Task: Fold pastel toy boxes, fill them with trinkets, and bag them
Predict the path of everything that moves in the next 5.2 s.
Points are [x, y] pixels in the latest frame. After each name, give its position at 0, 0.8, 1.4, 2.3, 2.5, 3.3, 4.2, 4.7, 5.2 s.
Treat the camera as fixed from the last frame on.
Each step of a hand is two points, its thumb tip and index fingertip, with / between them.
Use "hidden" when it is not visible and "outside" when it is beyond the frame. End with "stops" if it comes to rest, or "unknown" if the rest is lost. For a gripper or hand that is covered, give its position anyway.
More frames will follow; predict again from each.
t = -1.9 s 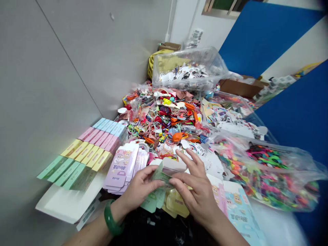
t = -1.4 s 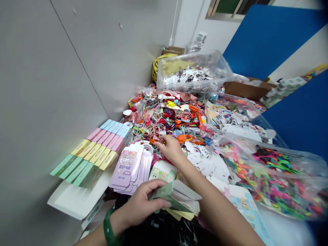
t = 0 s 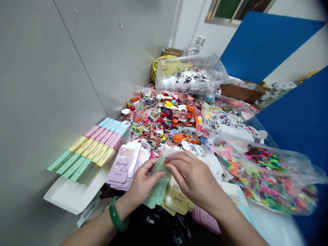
green toy box: [161, 168] [161, 170] [161, 172] [160, 171] [160, 171] [82, 181] [86, 173] stops
green toy box: [155, 195] [155, 195] [155, 195] [155, 195] [155, 195] [155, 195] [155, 195] [158, 184] [158, 180]
orange plastic trinket: [169, 165] [160, 170] hidden hidden hidden hidden hidden hidden hidden
left hand: [165, 172]/[166, 162] [155, 166]/[162, 158] [159, 172]/[160, 167] [155, 178]/[161, 173] [154, 175]/[160, 165] [82, 185]/[75, 185] [142, 195]/[143, 176] [153, 201]/[157, 173] [153, 179]/[152, 165]
right hand: [168, 167]/[165, 169] [165, 167]/[165, 166] [167, 173]/[164, 169] [171, 178]/[163, 172] [171, 176]/[163, 170] [164, 174]/[158, 170] [170, 170]/[169, 164] [169, 172]/[169, 160] [171, 168]/[176, 177]

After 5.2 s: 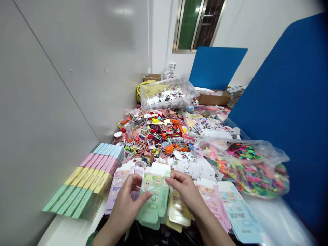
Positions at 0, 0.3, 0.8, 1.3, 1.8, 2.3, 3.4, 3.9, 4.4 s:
green toy box: [153, 191] [147, 205] [159, 199] [156, 202] [154, 197] [154, 189] hidden hidden [169, 174]
left hand: [150, 193]/[148, 180] [136, 216]/[166, 210] [166, 193]/[167, 178] [158, 178]/[150, 176] [164, 203]/[170, 187] [165, 201]/[171, 189] unknown
right hand: [164, 179]/[170, 186] [164, 185]/[165, 192] [165, 183]/[162, 174] [164, 179]/[165, 175] [166, 190]/[165, 179] [167, 187]/[160, 181] [193, 121]/[195, 120] [187, 125]/[189, 124] [196, 116]/[197, 116]

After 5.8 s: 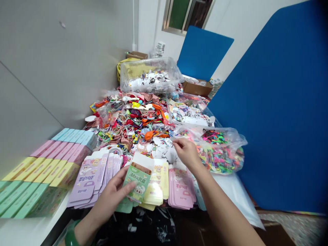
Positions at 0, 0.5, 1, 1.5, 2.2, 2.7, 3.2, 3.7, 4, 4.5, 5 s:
green toy box: [137, 180] [137, 175] [136, 173] [144, 172] [144, 175] [145, 175] [151, 171] [144, 175] [148, 187] [143, 184] [145, 184]
small brown card: [141, 168] [140, 164] [140, 162] [148, 164] [147, 165] [149, 167] [155, 162] hidden hidden hidden hidden
small bright pink trinket: hidden hidden hidden hidden hidden [220, 136] [180, 132] hidden hidden hidden hidden
left hand: [136, 179]/[136, 165] [137, 175]/[135, 164] [136, 172]/[135, 161] [144, 172]/[140, 160] [142, 174]/[138, 162] [143, 175]/[140, 164] [149, 172]/[148, 159] [144, 177]/[145, 162] [147, 195]/[149, 178] [142, 190]/[143, 174] [145, 190]/[147, 175]
right hand: [172, 143]/[169, 144] [163, 142]/[161, 141] [164, 140]/[159, 140] [171, 144]/[167, 142] [211, 135]/[212, 135] [214, 133]/[213, 132] [178, 136]/[180, 139] [149, 163]/[146, 167] [142, 145]/[140, 148] [141, 145]/[140, 144] [140, 153]/[139, 152]

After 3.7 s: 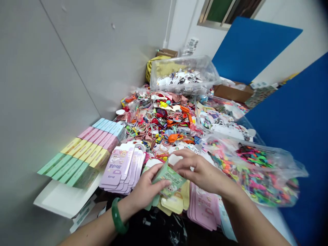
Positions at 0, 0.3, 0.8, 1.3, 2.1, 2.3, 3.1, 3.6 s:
green toy box: [169, 180] [173, 194] [166, 188] [169, 189] [171, 192] [169, 191] [155, 171] [155, 171]
dark pink trinket: hidden [148, 156] [148, 156] [148, 156] [147, 155] [150, 153] [161, 163] [155, 171]
left hand: [170, 182]/[170, 167] [172, 202]/[173, 184] [166, 195]/[166, 178] [169, 195]/[170, 180] [170, 201]/[171, 183] [167, 199]/[168, 181] [156, 173]/[155, 164] [155, 176]/[154, 166]
right hand: [178, 170]/[174, 174] [167, 147]/[165, 149] [164, 146]/[162, 144] [163, 154]/[161, 153] [149, 152]/[148, 152] [153, 148]/[151, 149] [166, 163]/[163, 162] [178, 138]/[177, 135]

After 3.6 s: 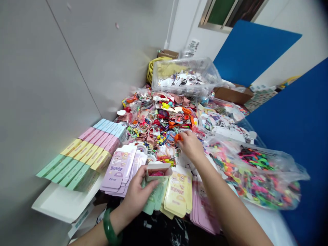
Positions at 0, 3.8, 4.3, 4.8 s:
green toy box: [158, 174] hidden hidden [165, 180]

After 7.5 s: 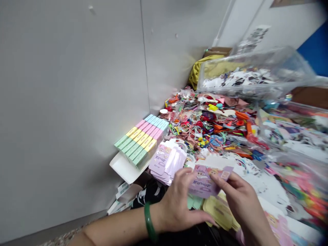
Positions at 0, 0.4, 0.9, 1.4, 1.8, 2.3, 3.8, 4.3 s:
purple toy box: [208, 180] [210, 198] [211, 192] [204, 202] [207, 192] [207, 186] [228, 183] [228, 199]
left hand: [213, 221]/[198, 172] [219, 217]/[234, 205] [224, 193]/[206, 158] [213, 176]/[203, 175] [218, 201]/[220, 192] [218, 204]/[220, 193] [207, 177]/[226, 171] [213, 181]/[230, 177]
right hand: [210, 174]/[207, 171] [219, 192]/[218, 178] [221, 183]/[226, 168] [215, 185]/[211, 176] [223, 183]/[224, 172] [222, 183]/[217, 181] [238, 171]/[222, 172] [231, 173]/[220, 169]

